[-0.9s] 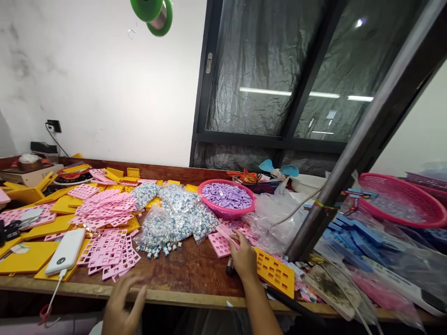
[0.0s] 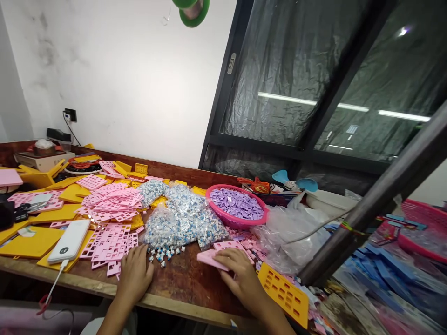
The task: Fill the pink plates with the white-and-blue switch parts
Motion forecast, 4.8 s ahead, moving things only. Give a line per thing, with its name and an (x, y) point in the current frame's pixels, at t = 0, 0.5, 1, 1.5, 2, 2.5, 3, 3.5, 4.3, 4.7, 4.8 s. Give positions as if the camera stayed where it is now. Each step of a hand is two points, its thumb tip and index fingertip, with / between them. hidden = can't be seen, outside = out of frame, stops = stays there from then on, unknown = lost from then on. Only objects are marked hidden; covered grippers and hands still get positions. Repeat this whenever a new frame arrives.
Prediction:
pink plate with square sockets: (215, 258) (195, 270) (194, 278) (196, 280) (199, 281) (196, 280) (197, 279) (198, 280) (199, 280) (192, 269) (191, 268)
left hand: (147, 261)/(149, 246) (153, 261)/(156, 255) (150, 256)/(154, 255) (154, 257)/(156, 255) (183, 261)/(189, 262) (182, 262)/(187, 263) (184, 262)/(186, 267) (182, 263)/(185, 267) (182, 268)/(187, 267) (177, 261)/(180, 256) (170, 255)/(172, 254)
right hand: (221, 267)/(212, 259) (199, 275)/(199, 252) (180, 257)/(176, 252) (180, 252)/(181, 252) (190, 263)/(186, 260) (190, 261)/(185, 260) (192, 260)/(187, 260) (190, 262)/(186, 260) (185, 253)/(180, 251) (191, 250)/(188, 249) (190, 253)/(186, 252)

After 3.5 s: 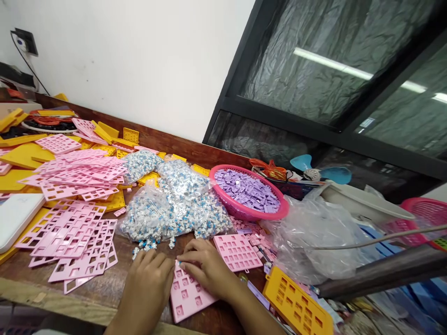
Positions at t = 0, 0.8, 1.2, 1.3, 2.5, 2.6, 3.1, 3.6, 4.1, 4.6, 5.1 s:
pink plate with square sockets: (190, 292) (190, 294) (182, 279) (180, 280) (173, 282) (172, 284) (175, 289) (175, 289) (175, 289) (175, 289) (183, 287)
white-and-blue switch: (180, 263) (173, 260) (170, 258) (170, 258) (170, 258) (170, 258) (170, 258) (170, 258) (170, 258) hidden hidden
white-and-blue switch: hidden (169, 246) (181, 247) (178, 254) (166, 258) (165, 260) (172, 263) (172, 263) (172, 263) hidden hidden
left hand: (169, 264)/(173, 268) (169, 271)/(175, 267) (161, 261)/(167, 252) (152, 254)/(157, 251) (160, 263)/(168, 266) (158, 262)/(166, 266) (155, 265)/(159, 269) (144, 263)/(153, 263) (129, 265)/(139, 262) (160, 274)/(166, 275) (165, 266)/(172, 264)
right hand: (180, 263)/(175, 259) (174, 249)/(168, 245) (183, 247)/(179, 245) (181, 251)/(176, 250) (175, 259)/(169, 257) (175, 264)/(169, 257) (177, 243)/(172, 242) (171, 242)/(170, 241) (173, 244)/(169, 242) (173, 247)/(164, 246) (184, 243)/(176, 240)

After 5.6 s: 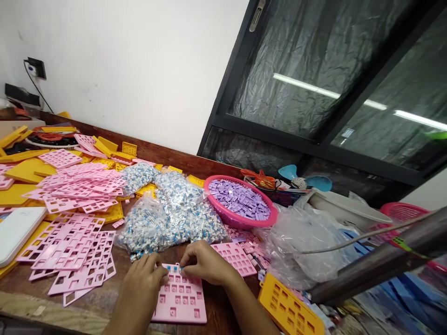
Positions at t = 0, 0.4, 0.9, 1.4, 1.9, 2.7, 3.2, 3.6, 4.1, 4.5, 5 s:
pink plate with square sockets: (180, 293) (178, 293) (178, 296) (172, 298) (176, 300) (185, 296) (171, 290) (163, 284) stops
left hand: (160, 272)/(167, 277) (161, 271)/(164, 276) (157, 280)/(162, 271) (138, 275)/(145, 275) (135, 276)/(146, 276) (151, 291)/(156, 296) (155, 292)/(166, 288) (148, 283)/(152, 278) (146, 285)/(149, 284) (144, 281)/(149, 283) (134, 293)/(147, 285)
right hand: (184, 270)/(179, 271) (182, 272)/(179, 273) (182, 272)/(180, 270) (157, 270)/(152, 263) (152, 272)/(149, 269) (174, 246)/(176, 242) (173, 248)/(180, 242) (168, 269)/(170, 259) (167, 258)/(165, 257) (168, 258)/(166, 257) (169, 261)/(169, 261)

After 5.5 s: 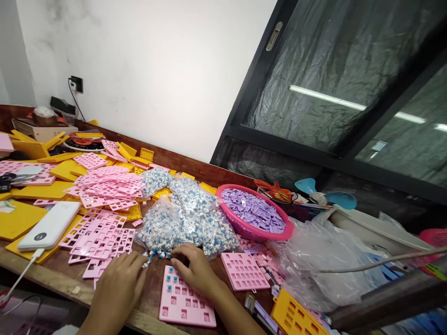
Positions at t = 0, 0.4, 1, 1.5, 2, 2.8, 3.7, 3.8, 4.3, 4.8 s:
left hand: (143, 268)/(150, 263) (144, 269)/(149, 272) (162, 300)/(168, 301) (170, 311)/(175, 305) (175, 291)/(179, 299) (172, 297)/(174, 306) (148, 263)/(152, 267) (145, 265)/(150, 270) (162, 309)/(169, 310) (168, 311)/(174, 309)
right hand: (174, 261)/(169, 257) (172, 259)/(169, 259) (184, 284)/(178, 285) (183, 280)/(180, 284) (185, 279)/(183, 282) (186, 280)/(181, 279) (163, 260)/(161, 258) (163, 260)/(159, 259) (192, 283)/(189, 280) (180, 288)/(177, 285)

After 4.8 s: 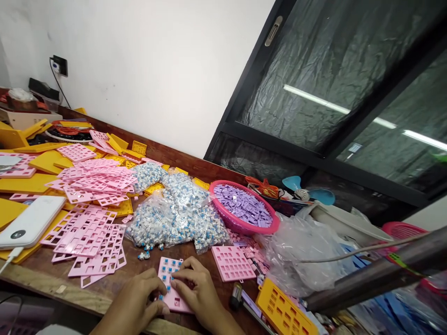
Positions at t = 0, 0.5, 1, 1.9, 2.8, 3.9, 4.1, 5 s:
left hand: (159, 304)/(165, 302) (160, 293)/(163, 299) (157, 295)/(165, 305) (138, 256)/(146, 249) (172, 281)/(174, 284) (173, 276)/(170, 281) (175, 273)/(172, 276) (170, 273)/(176, 276)
right hand: (172, 281)/(168, 279) (174, 278)/(169, 279) (172, 280)/(169, 282) (151, 260)/(149, 255) (180, 271)/(175, 268) (180, 272)/(176, 270) (181, 271)/(176, 270) (181, 266)/(178, 267)

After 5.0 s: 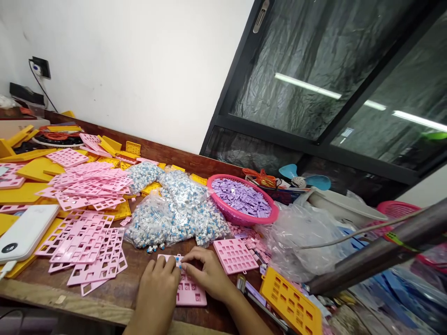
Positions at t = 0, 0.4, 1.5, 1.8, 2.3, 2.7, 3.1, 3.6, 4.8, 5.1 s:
left hand: (173, 272)/(179, 274) (157, 244)/(158, 233) (133, 240)/(137, 227) (136, 243)/(138, 231) (135, 280)/(144, 275) (138, 279)/(146, 280) (169, 276)/(175, 278) (175, 285)/(182, 289) (180, 291)/(184, 293) (151, 269)/(154, 270)
right hand: (183, 264)/(180, 265) (183, 259)/(182, 263) (148, 217)/(150, 212) (157, 210)/(161, 201) (153, 256)/(153, 254) (188, 247)/(187, 250) (190, 263)/(186, 255) (194, 267)/(189, 263) (187, 267)/(183, 269) (187, 264)/(184, 267)

